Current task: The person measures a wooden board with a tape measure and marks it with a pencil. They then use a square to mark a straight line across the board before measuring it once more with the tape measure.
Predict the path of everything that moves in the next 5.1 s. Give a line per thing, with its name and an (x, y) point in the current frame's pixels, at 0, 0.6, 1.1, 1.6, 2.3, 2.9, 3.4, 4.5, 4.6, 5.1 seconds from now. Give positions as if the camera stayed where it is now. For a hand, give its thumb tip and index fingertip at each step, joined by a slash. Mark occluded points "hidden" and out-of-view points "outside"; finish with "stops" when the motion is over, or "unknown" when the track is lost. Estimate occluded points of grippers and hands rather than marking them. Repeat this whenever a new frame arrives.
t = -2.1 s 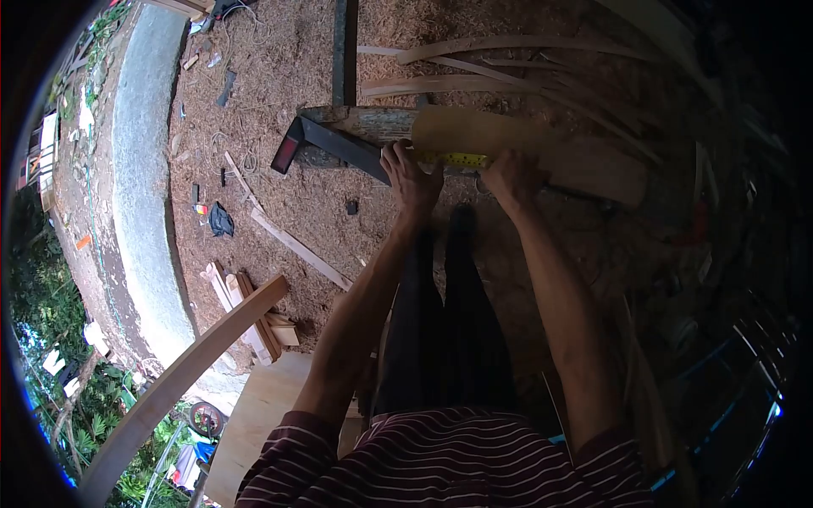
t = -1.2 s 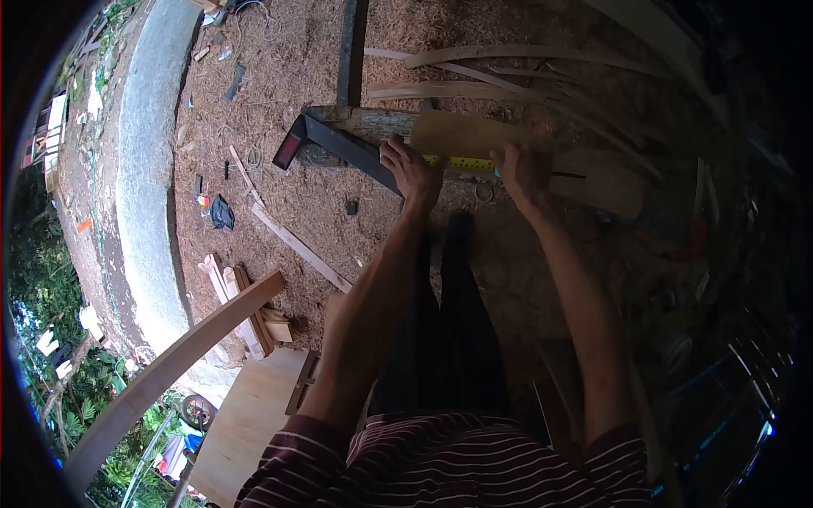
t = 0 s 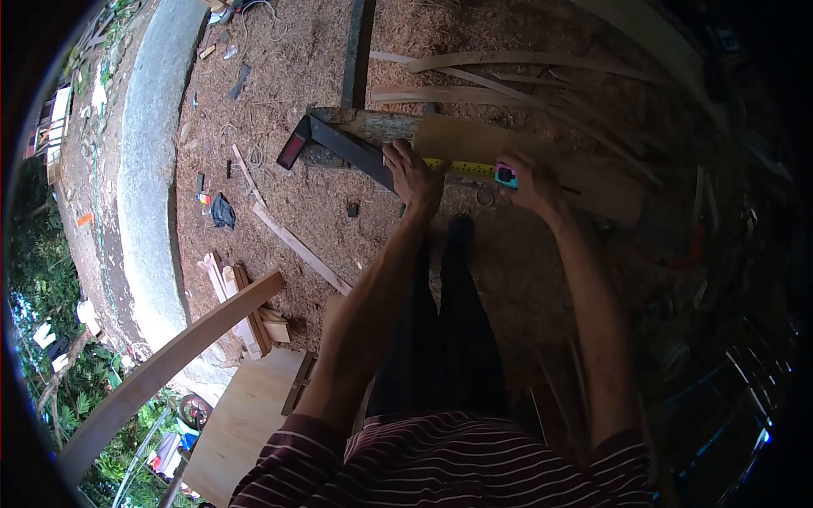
left hand: (446, 163)/(405, 147) (429, 170)/(423, 154) (422, 167)/(422, 154) (421, 166)/(423, 154) (421, 166)/(424, 157) (421, 166)/(424, 156) (420, 166)/(424, 156) (387, 271)/(384, 263) (365, 261)/(362, 253) (335, 131)/(338, 133)
right hand: (503, 185)/(502, 162) (510, 185)/(504, 163) (511, 184)/(505, 166) (510, 187)/(504, 168) (509, 187)/(502, 166) (510, 188)/(503, 165) (507, 190)/(504, 165) (464, 252)/(466, 239) (448, 245)/(449, 235) (373, 140)/(376, 133)

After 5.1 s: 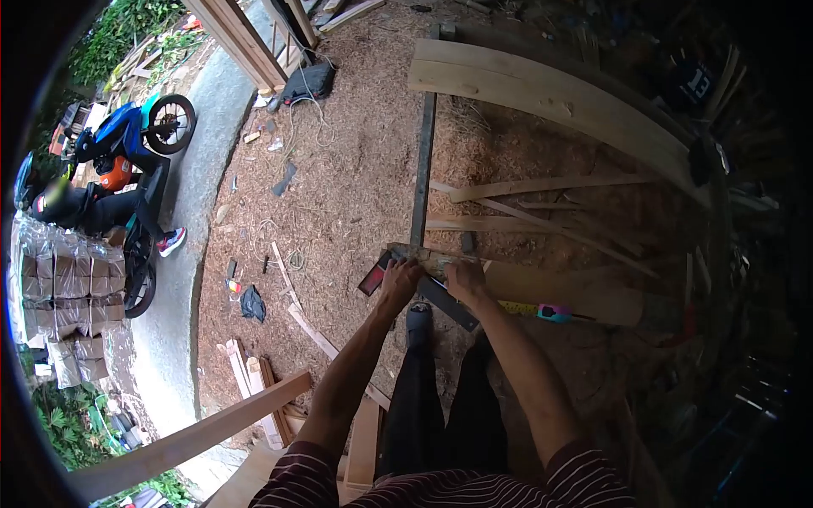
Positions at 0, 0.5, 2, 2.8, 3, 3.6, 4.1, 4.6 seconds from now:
dark pencil: hidden hidden (526, 338) (563, 326) (562, 323) (549, 351) (527, 343) (525, 342)
left hand: (420, 271)/(421, 272) (423, 266)/(426, 262) (474, 330)/(477, 323) (495, 312)/(502, 306) (498, 307)/(502, 305) (498, 323)/(508, 307) (494, 324)/(504, 308) (501, 315)/(504, 308)
right hand: (448, 281)/(449, 274) (446, 281)/(444, 279) (526, 349)/(523, 336) (551, 321)/(563, 306) (547, 321)/(561, 304) (542, 332)/(548, 321) (513, 325)/(518, 322) (512, 324)/(517, 322)

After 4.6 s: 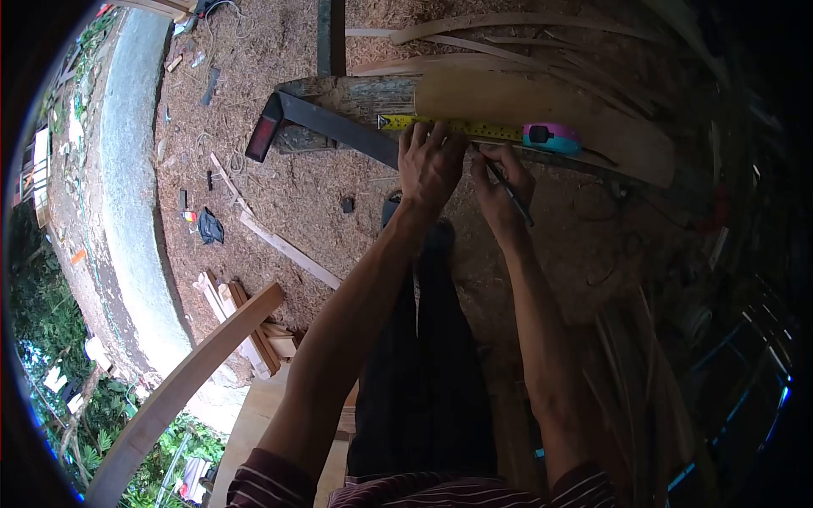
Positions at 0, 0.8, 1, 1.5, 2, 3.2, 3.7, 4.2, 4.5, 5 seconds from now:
pink and turquoise tape measure: (549, 137) (550, 137) (549, 137) (550, 138) (550, 138) (553, 136) (538, 139) (530, 144) (531, 136) (592, 125)
dark pencil: (507, 188) (506, 182) (506, 182) (504, 181) (504, 182) (577, 162) (556, 140) (545, 138) (548, 132) (651, 155)
left hand: (459, 146)/(462, 133) (442, 149)/(459, 136) (441, 149)/(459, 135) (443, 149)/(459, 135) (445, 159)/(459, 135) (437, 158)/(453, 130) (395, 129)/(384, 116) (425, 127)/(417, 125) (445, 121)/(439, 122) (573, 140)/(572, 112)
right hand: (480, 157)/(487, 154) (479, 157)/(486, 149) (479, 156)/(486, 149) (478, 155)/(485, 149) (478, 156)/(484, 150) (557, 139)/(573, 118) (522, 132)/(554, 120) (521, 140)/(542, 128) (521, 130)/(548, 120) (601, 116)/(613, 110)

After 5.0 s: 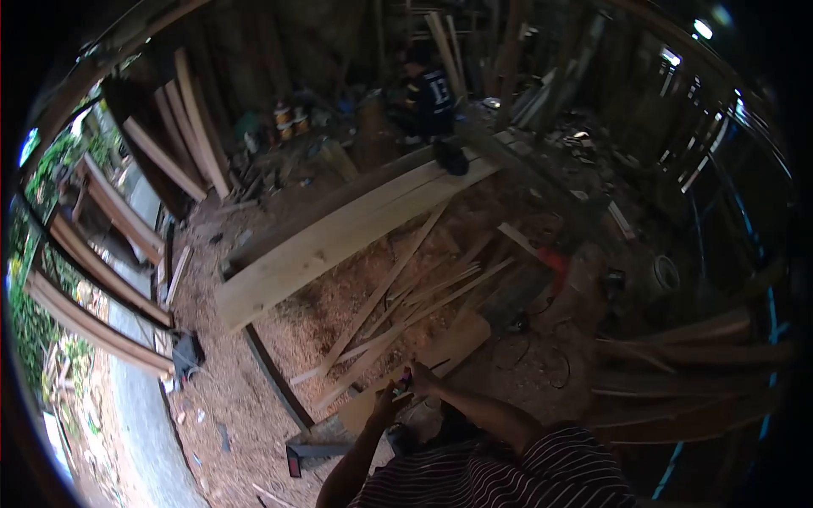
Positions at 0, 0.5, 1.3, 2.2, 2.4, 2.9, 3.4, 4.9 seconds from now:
pink and turquoise tape measure: (404, 384) (477, 376) (525, 322) (511, 297) stops
left hand: (405, 395)/(397, 383) (472, 367)/(476, 364) (526, 321)/(509, 311) (505, 297)/(496, 293) (506, 299)/(498, 295) (507, 369)/(499, 374) (521, 467)/(519, 467) (309, 485)/(306, 489)
right hand: (395, 387)/(404, 371) (485, 389)/(477, 367) (529, 333)/(528, 305) (519, 299)/(509, 283) (523, 296)/(514, 282) (550, 320)/(547, 311) (538, 337)/(533, 330) (330, 447)/(331, 444)

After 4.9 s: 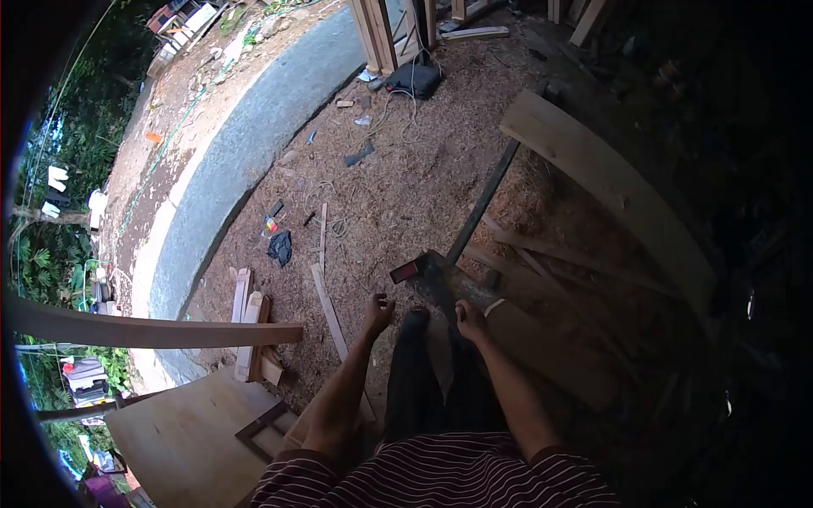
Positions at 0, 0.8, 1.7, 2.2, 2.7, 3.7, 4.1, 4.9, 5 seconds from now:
metal try square with red and black handle: (434, 279) (430, 295) (496, 328) (495, 326) (490, 318) (502, 328) (498, 334) (509, 321) (510, 318)
dark pencil: hidden (449, 327) (479, 370) (468, 362) (464, 355) (473, 366) (468, 369) (479, 362) (481, 360)
left hand: (393, 301)/(383, 295) (398, 282)/(400, 284) (480, 301)/(491, 294) (497, 307)/(510, 297) (494, 302)/(508, 293) (493, 325)/(526, 307) (485, 340)/(523, 313) (505, 298)/(525, 298) (507, 295)/(527, 297)
right hand: (456, 308)/(456, 305) (433, 337)/(446, 323) (475, 370)/(490, 370) (467, 360)/(484, 364) (459, 355)/(480, 358) (469, 367)/(489, 369) (464, 370)/(483, 373) (475, 362)/(494, 360) (478, 360)/(496, 358)

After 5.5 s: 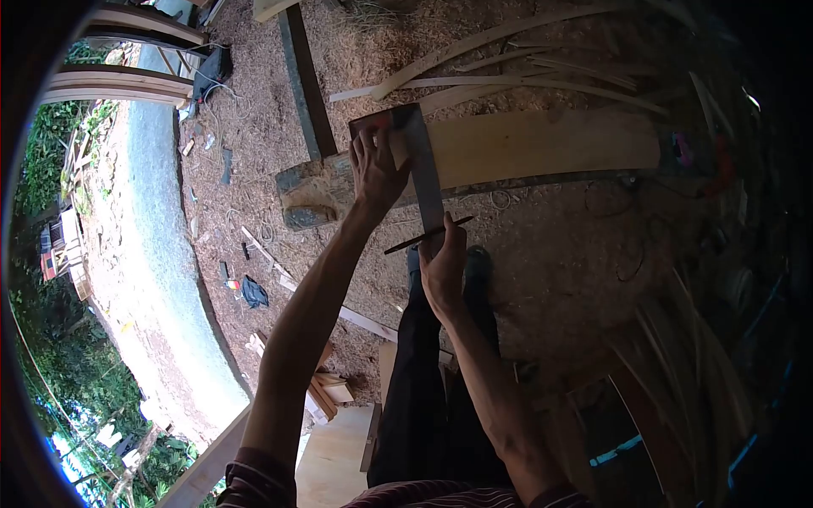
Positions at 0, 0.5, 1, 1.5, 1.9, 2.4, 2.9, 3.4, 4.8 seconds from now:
left hand: (414, 158)/(395, 121) (418, 156)/(395, 132) (423, 174)/(398, 132) (426, 176)/(403, 140) stops

